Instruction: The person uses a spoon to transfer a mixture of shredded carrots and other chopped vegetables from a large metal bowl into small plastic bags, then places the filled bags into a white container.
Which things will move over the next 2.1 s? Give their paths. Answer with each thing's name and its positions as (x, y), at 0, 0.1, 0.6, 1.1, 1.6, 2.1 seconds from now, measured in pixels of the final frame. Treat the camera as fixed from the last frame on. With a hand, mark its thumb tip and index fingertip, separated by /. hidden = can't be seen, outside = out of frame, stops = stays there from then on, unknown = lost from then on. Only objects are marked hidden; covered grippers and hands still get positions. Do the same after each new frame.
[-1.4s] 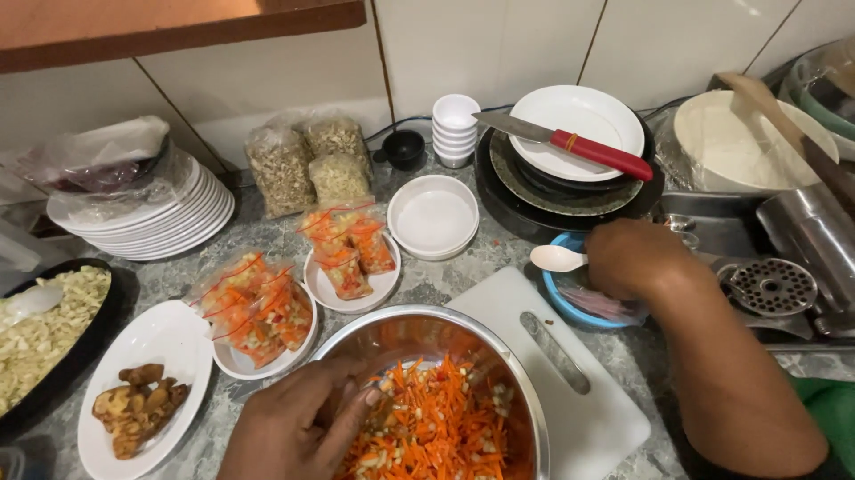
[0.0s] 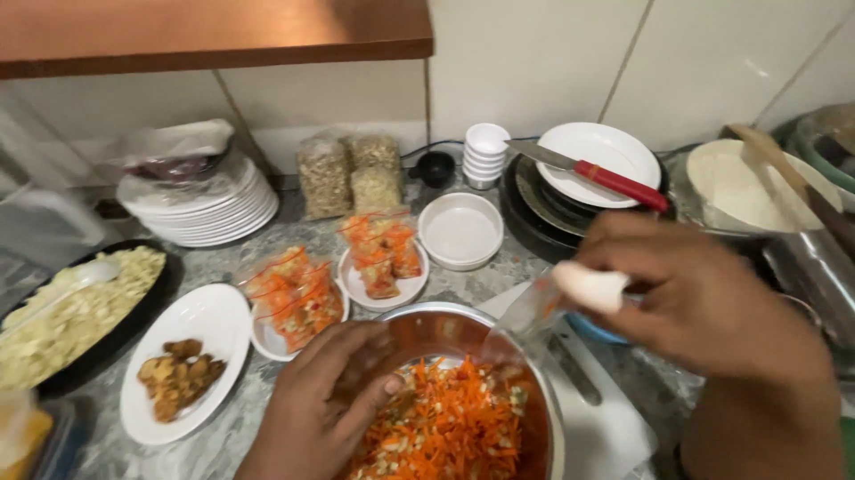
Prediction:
white plastic spoon: (596, 287) (520, 335) (408, 384) (403, 421) outside (441, 475)
small clear plastic zip bag: (524, 320) (460, 379) (367, 446) (368, 468) (392, 442) (376, 419)
left hand: (397, 379)/(387, 328) (383, 398)/(383, 327) (394, 426)/(392, 337) (393, 423)/(401, 339) (399, 439)/(384, 335) (418, 440)/(366, 347)
right hand: (577, 303)/(560, 290) (504, 346)/(492, 333) (412, 382)/(396, 393) (427, 403)/(390, 418) (443, 445)/(401, 440) (421, 444)/(391, 433)

